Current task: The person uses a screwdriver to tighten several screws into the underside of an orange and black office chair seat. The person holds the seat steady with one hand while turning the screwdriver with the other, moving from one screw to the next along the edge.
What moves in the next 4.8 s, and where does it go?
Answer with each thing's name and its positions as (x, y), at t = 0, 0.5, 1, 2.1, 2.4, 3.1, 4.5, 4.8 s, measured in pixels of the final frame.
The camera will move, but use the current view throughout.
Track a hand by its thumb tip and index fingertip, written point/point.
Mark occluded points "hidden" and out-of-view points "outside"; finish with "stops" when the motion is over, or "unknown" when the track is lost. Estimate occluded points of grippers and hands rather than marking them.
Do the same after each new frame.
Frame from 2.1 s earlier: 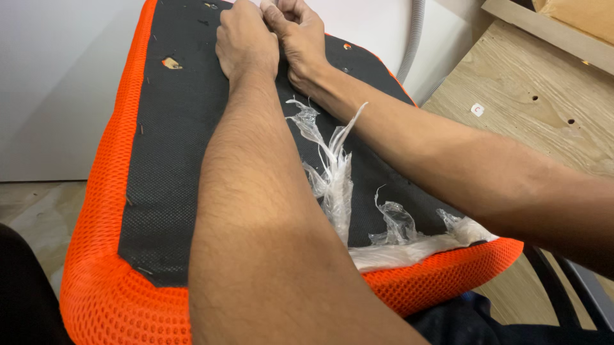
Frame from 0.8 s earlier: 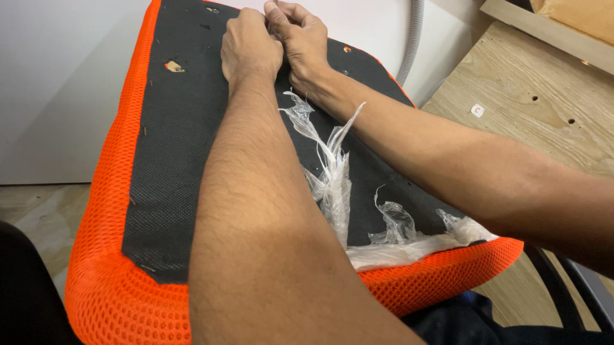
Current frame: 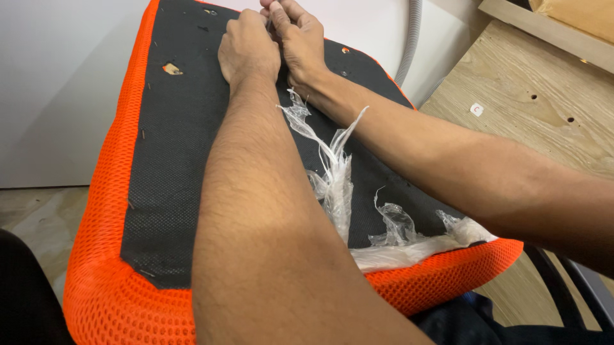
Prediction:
red and black screwdriver: hidden hidden (267, 7) (278, 6) outside outside outside outside
left hand: (271, 36)/(263, 34) (270, 36)/(265, 36) (266, 36)/(261, 35) (270, 42)/(262, 41) (271, 40)/(266, 35) (268, 42)/(265, 52) (271, 51)/(265, 58) (269, 53)/(267, 67)

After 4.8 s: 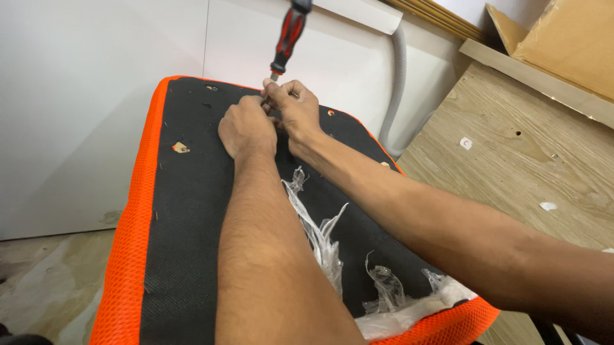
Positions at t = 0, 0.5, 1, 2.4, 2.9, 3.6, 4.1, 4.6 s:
red and black screwdriver: (286, 46) (282, 42) (280, 45) (286, 47) (280, 43) (333, 97) (303, 111) (357, 119)
orange and black chair seat: (286, 213) (286, 213) (286, 213) (286, 213) (286, 213) (279, 205) (277, 206) (276, 196)
left hand: (267, 108)/(266, 119) (267, 110)/(265, 113) (265, 113)/(264, 117) (266, 114)/(263, 118) (266, 116)/(262, 119) (268, 131)/(266, 126) (270, 140)/(267, 137) (241, 124)/(204, 108)
right hand: (265, 77)/(272, 88) (276, 54)/(267, 47) (274, 56)/(268, 50) (276, 60)/(267, 63) (270, 58)/(261, 59) (333, 103)/(327, 116) (307, 123)/(312, 139) (356, 130)/(359, 139)

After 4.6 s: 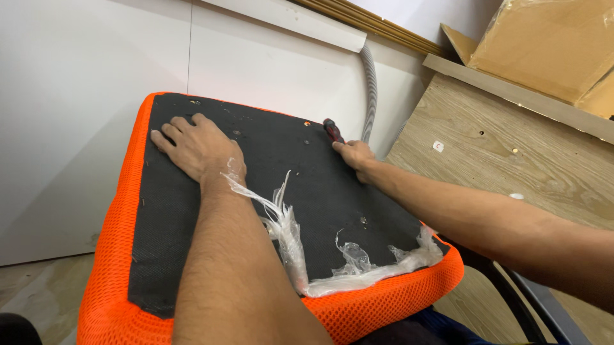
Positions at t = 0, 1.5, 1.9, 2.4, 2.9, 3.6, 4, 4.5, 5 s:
red and black screwdriver: (335, 135) (358, 83) (345, 94) (350, 91) (341, 88) (322, 87) (336, 88) (325, 77) (325, 74)
orange and black chair seat: (264, 206) (262, 199) (263, 200) (268, 197) (259, 177) stops
left hand: (229, 142)/(196, 128) (334, 161)/(323, 160) (331, 163)/(323, 162) (321, 153)/(318, 150) (300, 132)/(298, 133) (306, 132)/(301, 124) (311, 126)/(311, 117) (309, 128)/(307, 126) (308, 126)/(307, 123)
right hand: (335, 145)/(338, 153) (347, 95)/(343, 91) (331, 130)/(328, 130) (325, 120)/(323, 119) (318, 114)/(317, 114) (308, 119)/(306, 118) (311, 120)/(314, 115) (318, 90)/(317, 85) (312, 74)/(317, 94)

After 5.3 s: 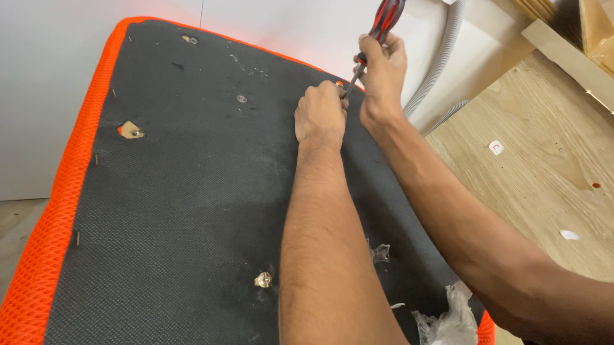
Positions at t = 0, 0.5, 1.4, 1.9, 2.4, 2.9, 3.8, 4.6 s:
red and black screwdriver: (378, 33) (380, 53) (381, 50) (377, 47) (382, 49) (390, 51) (395, 46) (385, 41)
right hand: (365, 35)/(369, 40) (388, 24)/(382, 42) (364, 54)/(366, 49) (382, 56)/(375, 51) (376, 55)/(366, 49) (384, 57)/(375, 54) (386, 54)/(380, 49) (383, 48)/(370, 46)

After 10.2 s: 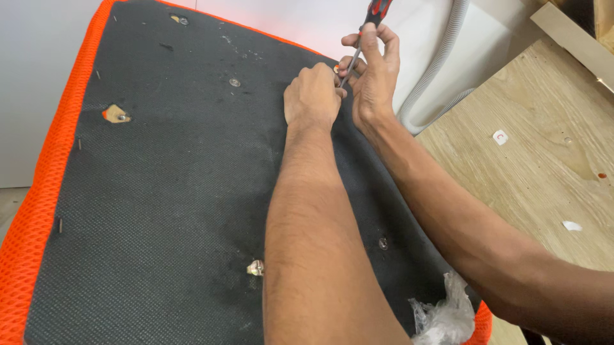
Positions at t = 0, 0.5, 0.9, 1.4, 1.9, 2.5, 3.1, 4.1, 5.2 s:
red and black screwdriver: (372, 19) (382, 23) (379, 23) (374, 21) (372, 19) (372, 19) (370, 18) (377, 29) (288, 38)
left hand: (342, 94)/(335, 88) (343, 94)/(336, 89) (342, 94)/(337, 87) (341, 93)/(336, 86) (343, 97)/(336, 89) (344, 98)/(336, 86) (345, 96)/(337, 88) (348, 104)/(331, 96) (303, 48)/(290, 56)
right hand: (375, 31)/(370, 26) (377, 32)/(369, 28) (379, 33)/(366, 26) (371, 34)/(370, 31) (372, 30)/(359, 26) (369, 32)/(362, 28) (374, 31)/(365, 34) (381, 37)/(362, 39) (328, 99)/(326, 96)

